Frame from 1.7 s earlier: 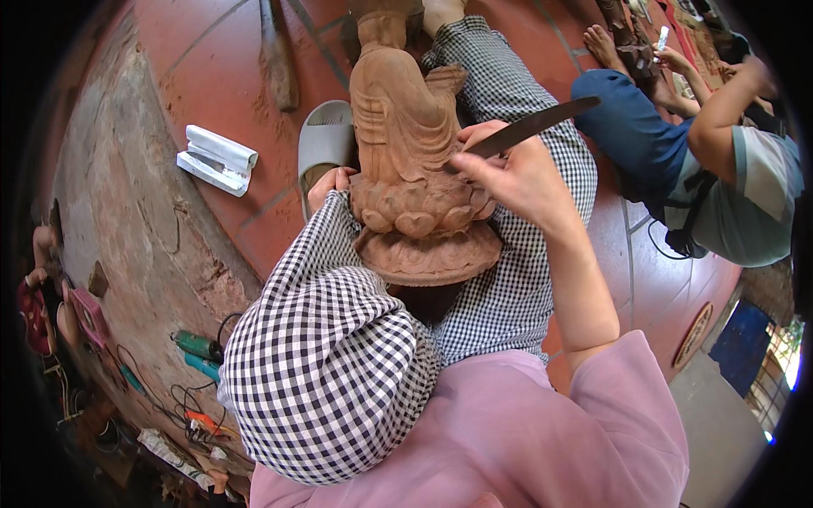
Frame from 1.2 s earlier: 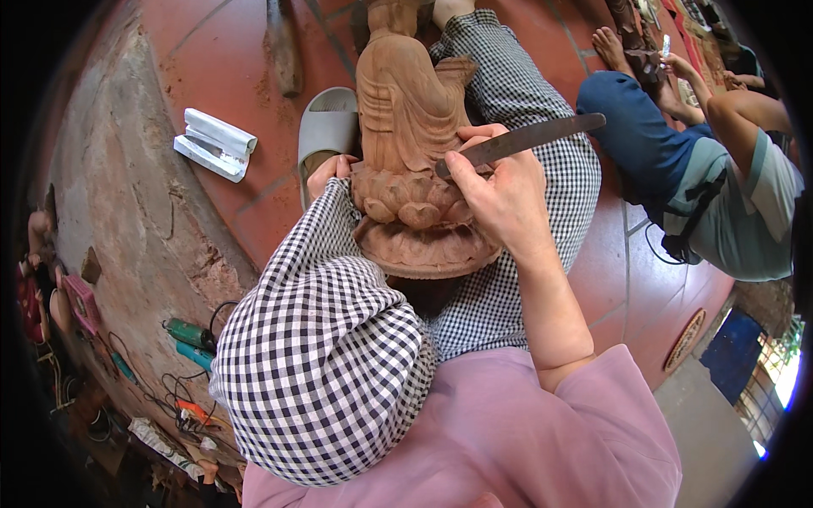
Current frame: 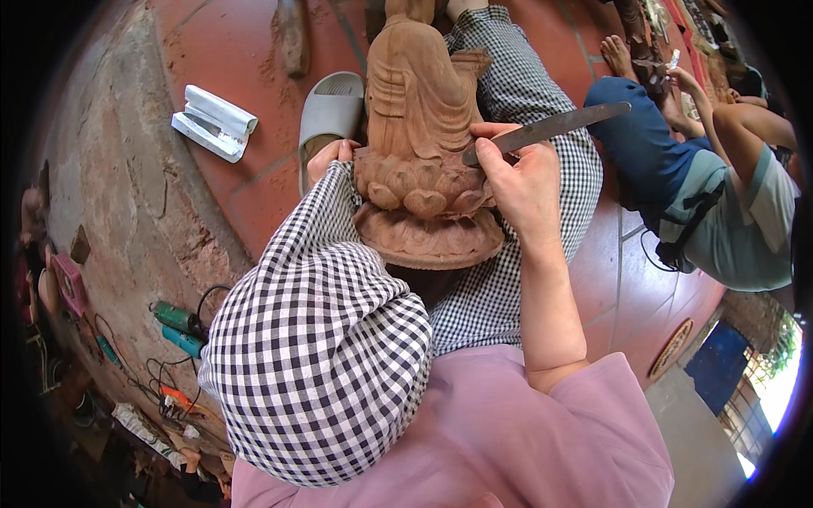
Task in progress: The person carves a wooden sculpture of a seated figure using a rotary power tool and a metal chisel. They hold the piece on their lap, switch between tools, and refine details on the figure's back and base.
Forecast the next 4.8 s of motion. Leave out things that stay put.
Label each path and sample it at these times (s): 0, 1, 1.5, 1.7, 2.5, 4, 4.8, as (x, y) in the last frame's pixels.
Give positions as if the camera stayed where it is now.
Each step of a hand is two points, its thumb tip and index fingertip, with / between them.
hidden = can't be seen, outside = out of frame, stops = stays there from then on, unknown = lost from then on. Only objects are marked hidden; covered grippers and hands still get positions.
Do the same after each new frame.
flat metal chisel: (546, 128) (540, 140) (584, 162) (507, 187) (536, 176) (531, 159) (548, 151)
right hand: (479, 145)/(478, 151) (470, 146)/(473, 140) (514, 153)/(523, 124) (488, 212)/(496, 141) (480, 158)/(487, 141) (472, 134)/(476, 130) (481, 135)/(480, 139)

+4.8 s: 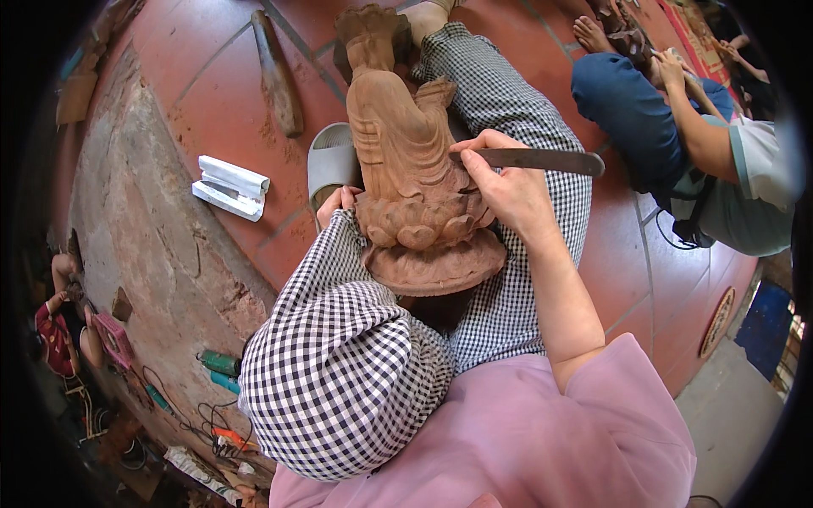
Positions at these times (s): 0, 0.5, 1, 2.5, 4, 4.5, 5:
flat metal chisel: (527, 159) (513, 157) (520, 150) (508, 184) (448, 189) (465, 207) (499, 178)
right hand: (459, 160)/(461, 164) (453, 163)/(453, 156) (453, 158)/(456, 156) (440, 160)/(447, 153) (405, 148)/(413, 144) (422, 167)/(428, 160) (431, 157)/(437, 150)

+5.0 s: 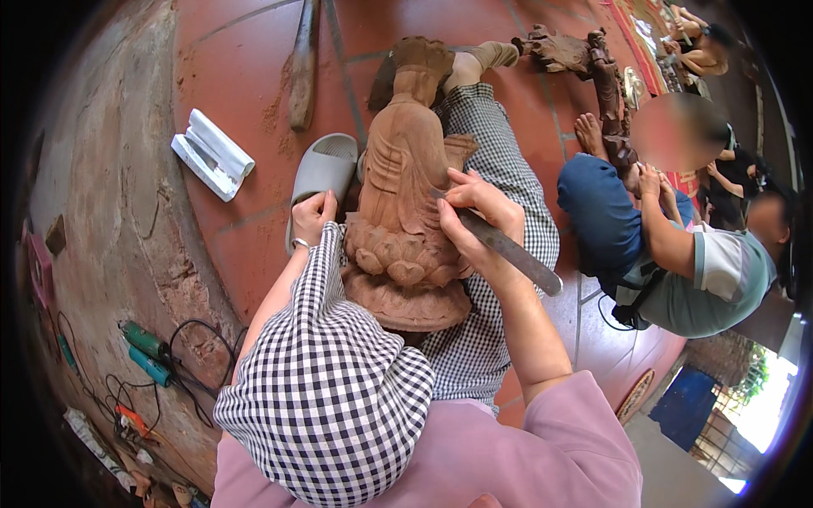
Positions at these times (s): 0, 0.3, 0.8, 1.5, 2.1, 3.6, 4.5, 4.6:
flat metal chisel: (498, 241) (504, 245) (491, 234) (496, 237) (508, 247) (504, 223) (534, 240) (532, 240)
right hand: (443, 204)/(451, 200) (447, 208)/(456, 206) (438, 193)/(449, 197) (446, 198)/(453, 205) (450, 207)/(456, 208) (445, 198)/(447, 198) (481, 198)/(480, 195) (478, 197)/(478, 194)

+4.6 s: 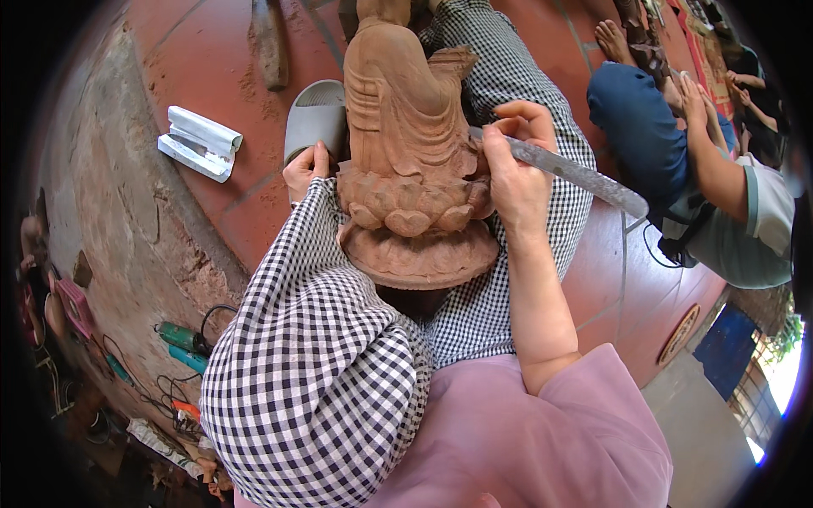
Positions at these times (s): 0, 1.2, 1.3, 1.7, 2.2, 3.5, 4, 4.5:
flat metal chisel: (560, 166) (474, 219) (504, 208) (507, 194) (527, 200) (544, 128) (534, 131) (535, 135)
right hand: (483, 119)/(483, 116) (441, 148)/(447, 138) (452, 141)/(460, 134) (453, 138)/(460, 133) (455, 149)/(461, 136) (460, 118)/(459, 124) (454, 120)/(456, 118) (453, 121)/(455, 115)

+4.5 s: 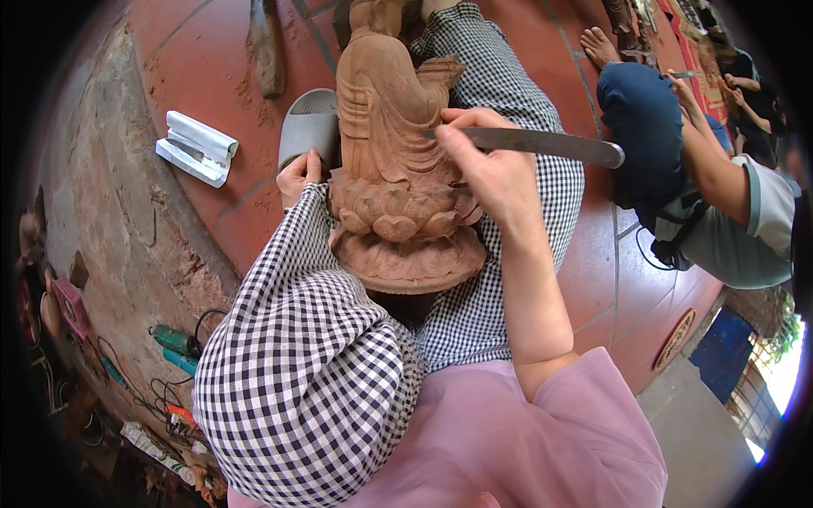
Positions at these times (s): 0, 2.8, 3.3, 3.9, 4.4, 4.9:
flat metal chisel: (525, 141) (518, 136) (506, 152) (512, 141) (537, 122) (516, 154)
left hand: (312, 148)/(319, 168) (300, 155)/(304, 179) (301, 158)/(304, 181) (305, 157)/(307, 181) (305, 157)/(309, 177) (303, 157)/(309, 173)
right hand: (445, 128)/(446, 122) (440, 135)/(443, 137) (431, 137)/(436, 135) (437, 136)/(440, 132) (461, 118)/(458, 116) (449, 127)/(456, 113)

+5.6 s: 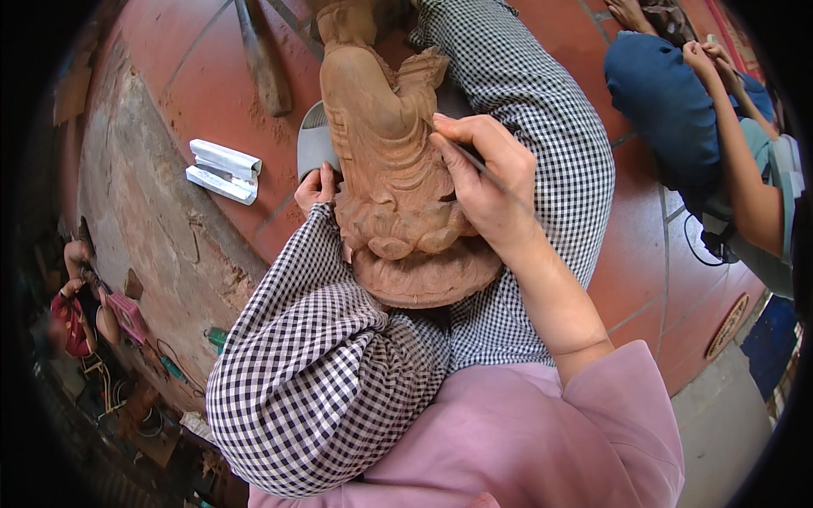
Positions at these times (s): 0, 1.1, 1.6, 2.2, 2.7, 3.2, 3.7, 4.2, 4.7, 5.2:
flat metal chisel: (489, 175) (524, 187) (517, 162) (519, 157) (524, 164) (537, 148) (472, 185) (524, 210) (463, 201) (528, 207)
right hand: (437, 145)/(444, 134) (437, 152)/(444, 143) (444, 149)/(450, 141) (446, 130)/(457, 130) (444, 139)/(456, 141) (445, 145)/(457, 142) (437, 158)/(446, 155) (442, 168)/(448, 161) (437, 171)/(441, 166) (436, 173)/(441, 162)

